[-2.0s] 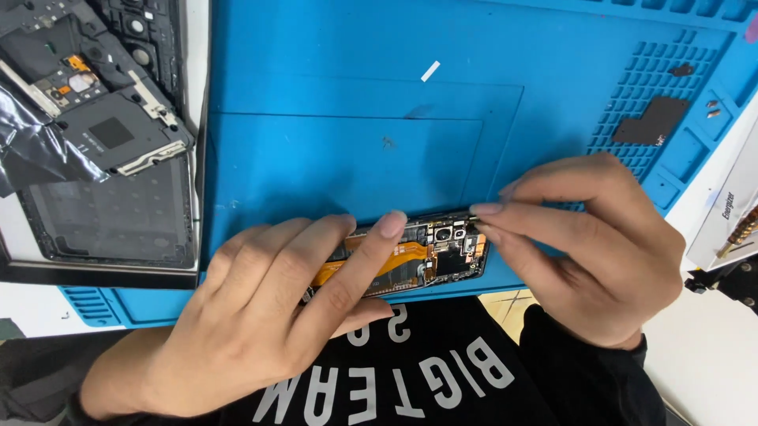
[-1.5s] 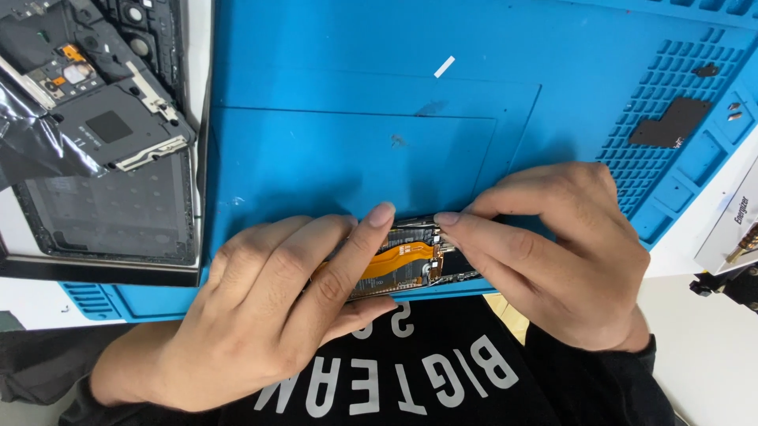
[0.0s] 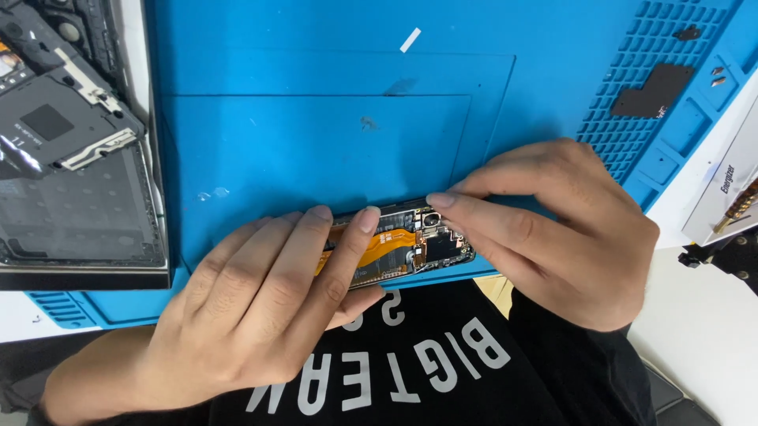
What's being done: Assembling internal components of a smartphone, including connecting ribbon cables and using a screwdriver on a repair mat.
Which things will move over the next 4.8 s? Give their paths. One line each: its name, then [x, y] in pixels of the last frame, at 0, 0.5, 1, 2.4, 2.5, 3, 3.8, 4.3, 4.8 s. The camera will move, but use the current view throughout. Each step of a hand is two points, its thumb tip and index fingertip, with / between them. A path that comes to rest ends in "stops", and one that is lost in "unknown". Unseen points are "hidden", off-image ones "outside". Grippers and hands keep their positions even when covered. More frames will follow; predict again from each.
opened smartphone with orange ribbon cable: [361, 251] [362, 249] [363, 252] [357, 257] [357, 260] [355, 262] [368, 258] [358, 288] outside
left hand: [384, 297]/[368, 219] [386, 296]/[370, 218] [381, 300]/[385, 223] [374, 303]/[358, 222] [374, 305]/[355, 226] [377, 305]/[367, 226] [382, 303]/[386, 225] [358, 301]/[379, 261] [397, 395]/outside
right hand: [454, 225]/[441, 203] [440, 216]/[434, 200] [446, 226]/[433, 196] [424, 212]/[396, 215] [435, 208]/[395, 219] [422, 235]/[388, 221] [479, 272]/[468, 257] [523, 262]/[499, 249] outside/[433, 381]

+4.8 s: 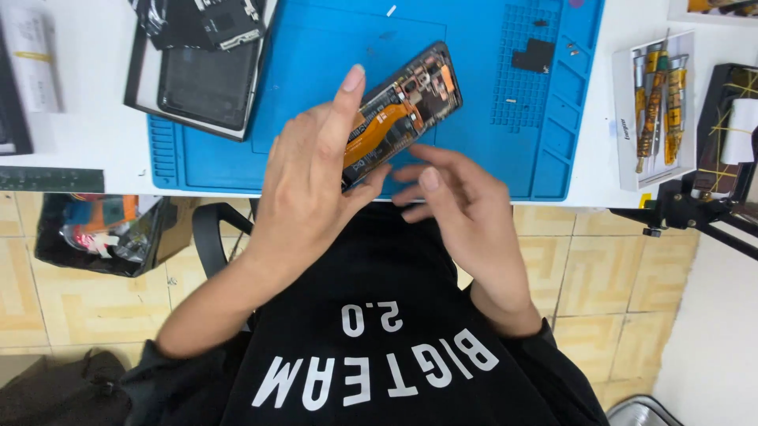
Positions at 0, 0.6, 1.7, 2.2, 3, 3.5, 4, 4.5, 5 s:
opened smartphone with orange ribbon cable: [385, 122] [396, 174] [394, 227] [395, 220] [393, 227] [391, 212] [388, 201] [390, 204] [391, 208]
left hand: [387, 147]/[353, 89] [429, 297]/[352, 246] [453, 252]/[411, 205] [462, 249]/[413, 207] [461, 262]/[408, 210] [467, 254]/[409, 197] [452, 218]/[402, 175] [443, 200]/[394, 153] [424, 193]/[396, 148]
right hand: [426, 176]/[409, 149] [403, 235]/[401, 128] [430, 242]/[394, 231] [439, 240]/[408, 229] [437, 242]/[437, 242] [450, 232]/[434, 228] [443, 202]/[411, 177] [436, 189]/[382, 165] [442, 190]/[391, 195]

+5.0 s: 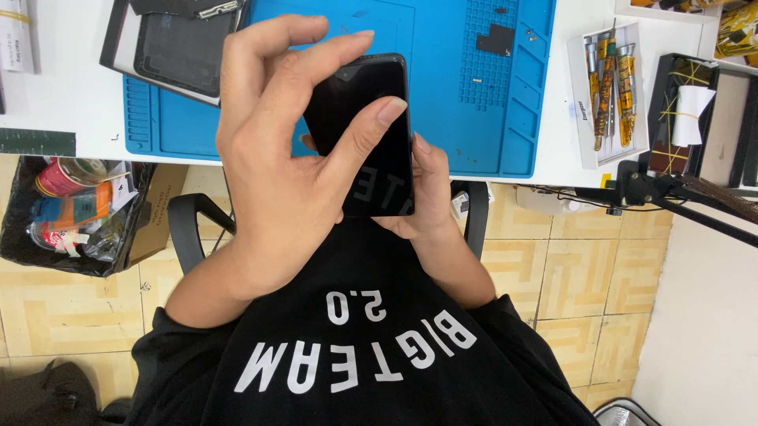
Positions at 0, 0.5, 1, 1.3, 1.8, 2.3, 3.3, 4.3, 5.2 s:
opened smartphone with orange ribbon cable: [365, 136] [396, 115] [450, 81] [400, 108] [414, 117] [416, 120] [389, 84] stops
left hand: [391, 94]/[364, 43] [278, 162]/[229, 117] [297, 227]/[289, 223] [326, 184]/[327, 136] [364, 178]/[358, 121] [369, 184]/[364, 129] [309, 178]/[291, 143] [189, 247]/[183, 258] [181, 271]/[186, 279]
right hand: [415, 136]/[366, 138] [445, 114]/[352, 102] [504, 101]/[436, 44] [432, 133]/[416, 69] [440, 159]/[471, 97] [441, 165]/[474, 103] [413, 112]/[443, 57] [457, 248]/[485, 226] [470, 261]/[495, 239]

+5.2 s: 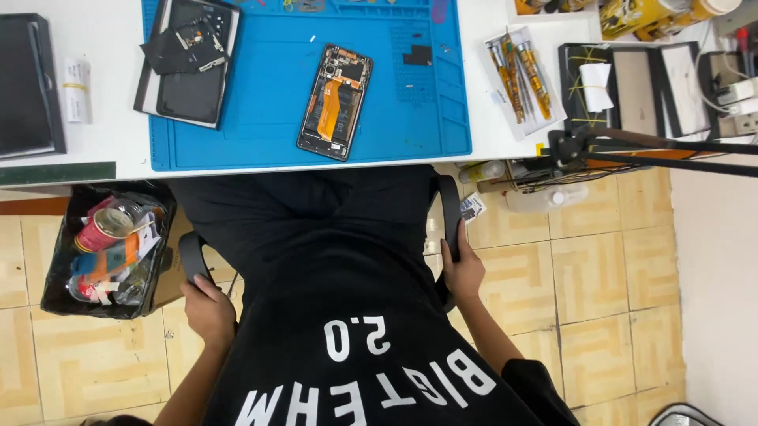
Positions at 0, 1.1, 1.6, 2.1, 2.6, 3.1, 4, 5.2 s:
opened smartphone with orange ribbon cable: [335, 103] [336, 98] [317, 65] [349, 64] [350, 76] [368, 89] outside outside
left hand: [197, 278]/[202, 288] [350, 104]/[304, 55] [338, 98]/[306, 67] [290, 62]/[249, 3] outside outside outside outside/[402, 406]
right hand: [444, 243]/[462, 220] [361, 87]/[353, 69] [337, 68]/[335, 44] [387, 55]/[305, 53] [379, 63]/[299, 71] [389, 84]/[310, 83] outside outside

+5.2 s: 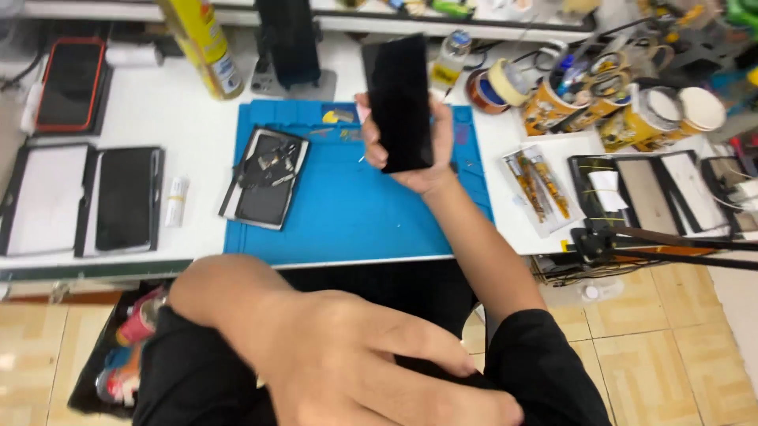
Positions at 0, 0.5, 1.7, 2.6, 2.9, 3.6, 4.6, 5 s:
opened smartphone with orange ribbon cable: [399, 104] [386, 118] [387, 121] [368, 109] [356, 113] [359, 113] [350, 139] [375, 199]
left hand: outside [458, 389]/[501, 387] [453, 316]/[444, 289] [348, 93]/[359, 87] [343, 109]/[361, 104] [337, 104]/[357, 104] [333, 129]/[329, 100] [288, 219]/[272, 206]
right hand: [431, 97]/[358, 102] [418, 106]/[346, 114] [419, 109]/[344, 118] [371, 116]/[388, 79] [386, 110]/[380, 85] [378, 115]/[376, 93] [358, 138]/[359, 119] [375, 186]/[375, 171]

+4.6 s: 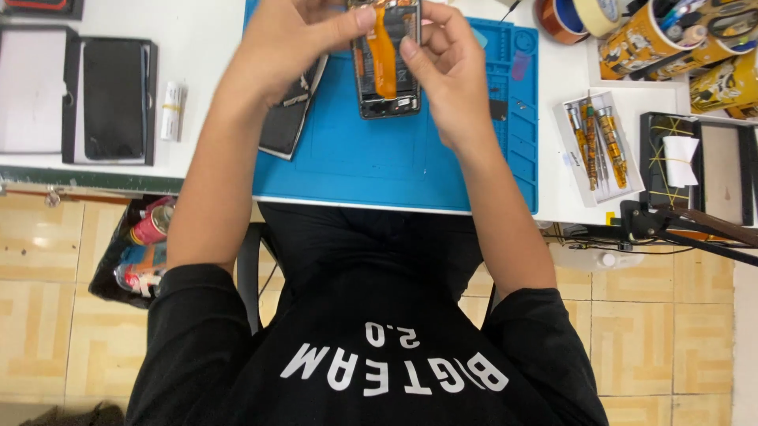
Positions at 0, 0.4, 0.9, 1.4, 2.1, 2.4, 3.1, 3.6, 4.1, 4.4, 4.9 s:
opened smartphone with orange ribbon cable: [386, 45] [404, 128] [434, 123] [447, 143] [410, 139] [410, 140] [405, 135] stops
black motherboard cover with foil sheet: [298, 88] [298, 88] [290, 92] [290, 90] [283, 88] [264, 84] [396, 175] [412, 107] [403, 86] [396, 81] [396, 80]
black box tray holding phone back cover: [288, 109] [269, 75] [290, 108] stops
left hand: [369, 25]/outside [301, 143]/[282, 124] [324, 162]/[315, 143] [295, 114]/[273, 60] [292, 95]/[278, 48] [253, 62]/[234, 18] [391, 159]/[396, 158] [389, 103]/[397, 95] [361, 87]/[361, 57] [375, 85]/[370, 52] [378, 84]/[377, 59]
right hand: [402, 44]/[407, 14] [410, 113]/[412, 94] [432, 115]/[413, 90] [440, 130]/[426, 99] [404, 131]/[426, 108] [407, 140]/[430, 123] [414, 175]/[402, 150] [427, 98]/[418, 85] [425, 72]/[407, 58] [414, 77]/[401, 62] [413, 79]/[400, 62]

